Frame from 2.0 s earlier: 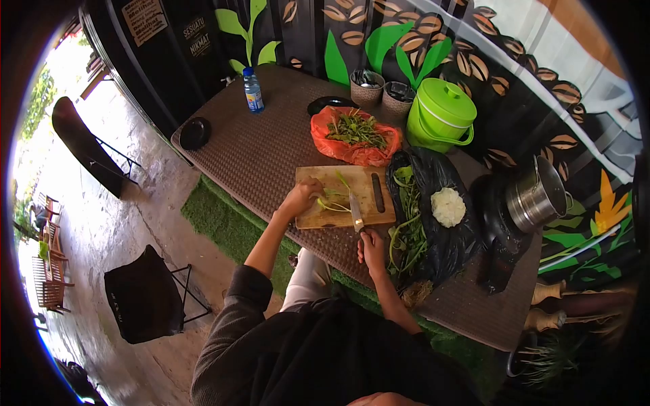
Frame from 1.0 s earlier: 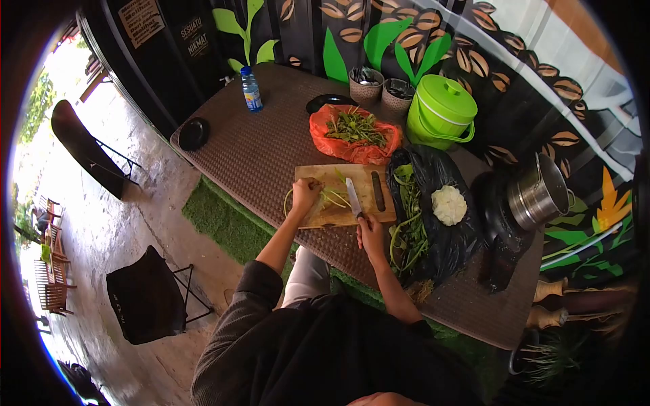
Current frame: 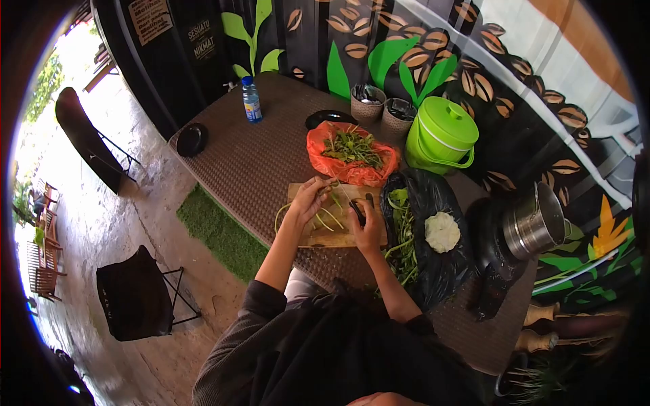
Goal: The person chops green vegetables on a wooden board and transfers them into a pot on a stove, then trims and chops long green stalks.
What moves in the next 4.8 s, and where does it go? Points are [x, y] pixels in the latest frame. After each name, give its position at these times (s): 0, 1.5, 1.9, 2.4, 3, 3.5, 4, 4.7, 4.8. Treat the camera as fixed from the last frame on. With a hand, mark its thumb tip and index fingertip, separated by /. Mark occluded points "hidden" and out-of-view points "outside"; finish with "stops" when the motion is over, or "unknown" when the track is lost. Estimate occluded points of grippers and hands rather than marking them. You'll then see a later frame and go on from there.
kitchen knife with black handle: [349, 202] [371, 195] [371, 194] [374, 193] [370, 194] [376, 194] [368, 202] [363, 215] [363, 215]
left hand: [327, 178]/[321, 182] [351, 175]/[350, 173] [349, 174]/[346, 173] [350, 174]/[347, 167] [352, 177]/[349, 159] [351, 177]/[347, 162] [331, 180]/[328, 173] [337, 196]/[346, 191] [336, 195]/[345, 188]
right hand: [352, 206]/[357, 199] [375, 203]/[375, 199] [373, 202]/[375, 196] [377, 201]/[380, 197] [372, 201]/[375, 195] [377, 202]/[380, 196] [372, 210]/[376, 205] [371, 227]/[376, 220] [372, 226]/[377, 219]

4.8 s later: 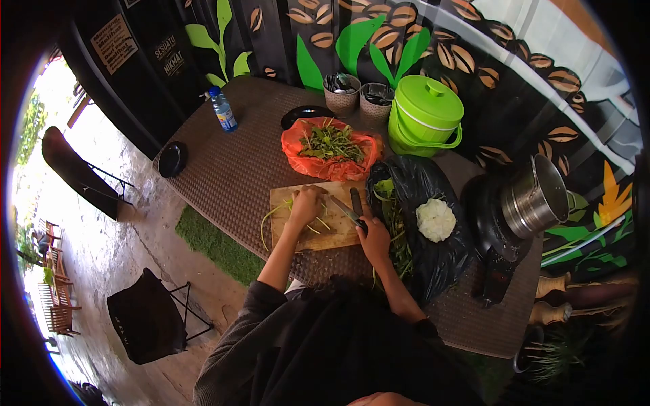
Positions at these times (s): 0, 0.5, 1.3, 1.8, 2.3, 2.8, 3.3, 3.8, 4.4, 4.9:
kitchen knife with black handle: [348, 213] [354, 202] [370, 168] [373, 180] [371, 195] [345, 237] [329, 240] [299, 224] [317, 218] [318, 218]
small bunch of leafy green stalks: [318, 221] [318, 221] [318, 221] [318, 221] [318, 221] [318, 221] [300, 230] [297, 232] [302, 229] [304, 231]
left hand: [317, 196]/[325, 188] [305, 191]/[307, 185] [295, 202]/[299, 195] [296, 201]/[299, 195] [287, 201]/[286, 194] [285, 224]/[276, 213] [280, 241]/[287, 233] [287, 241]/[287, 233] [293, 230]/[292, 226] [299, 231]/[302, 229]
right hand: [359, 224]/[363, 215] [363, 216]/[367, 207] [373, 175]/[367, 178] [374, 189]/[371, 192] [373, 203]/[369, 204] [351, 249]/[346, 251] [335, 254]/[332, 255] [303, 240]/[310, 234] [307, 233]/[306, 233] [308, 231]/[308, 233]

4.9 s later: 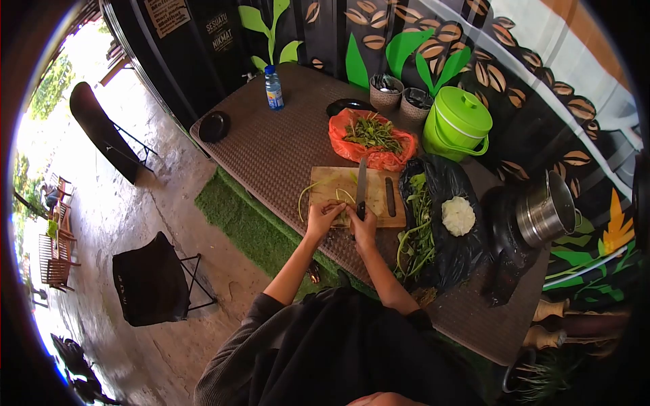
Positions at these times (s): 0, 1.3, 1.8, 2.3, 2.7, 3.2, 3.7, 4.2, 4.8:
kitchen knife with black handle: [361, 193] [348, 206] [352, 210] [344, 195] [346, 177] [359, 200] [355, 220] stops
small bunch of leafy green stalks: [339, 208] [338, 220] [345, 231] [328, 238] [315, 238] [328, 217] [346, 212] stops
left hand: [341, 202]/[343, 202] [347, 209]/[349, 205] [352, 223]/[353, 220] [332, 233]/[330, 233] [314, 230]/[313, 230] [324, 217]/[323, 211] [345, 214]/[347, 207] stops
right hand: [350, 203]/[349, 206] [360, 213]/[362, 205] [362, 218]/[365, 212] [345, 205]/[360, 202] [348, 190]/[355, 194] [357, 211]/[359, 214] [355, 232]/[362, 228] [358, 228]/[365, 221] [353, 228]/[360, 226]

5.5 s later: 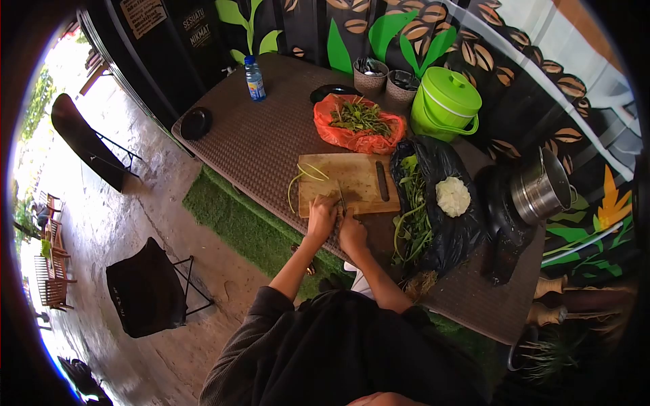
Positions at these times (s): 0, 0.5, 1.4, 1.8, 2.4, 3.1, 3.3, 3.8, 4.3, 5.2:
left hand: [336, 205]/[337, 198] [334, 204]/[330, 189] [332, 203]/[328, 197] [332, 207]/[328, 199] [330, 206]/[327, 200] [337, 205]/[335, 200] [336, 205]/[335, 200] [331, 206]/[326, 189] [332, 205]/[327, 195] [330, 205]/[325, 198]

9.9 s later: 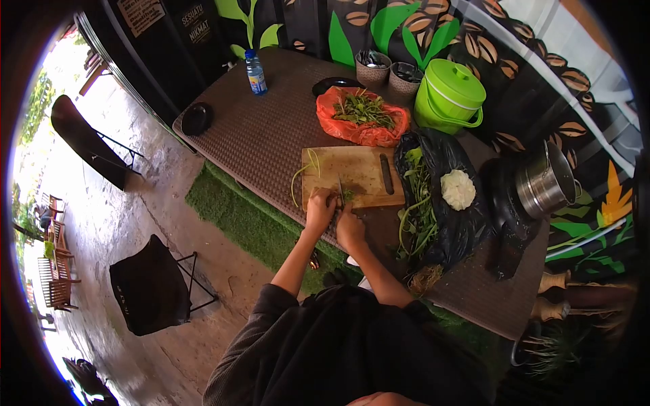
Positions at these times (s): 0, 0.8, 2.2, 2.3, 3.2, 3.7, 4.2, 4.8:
left hand: [334, 195]/[333, 191] [333, 196]/[331, 188] [326, 174]/[327, 166] [328, 187]/[327, 181] [331, 195]/[327, 190] stops

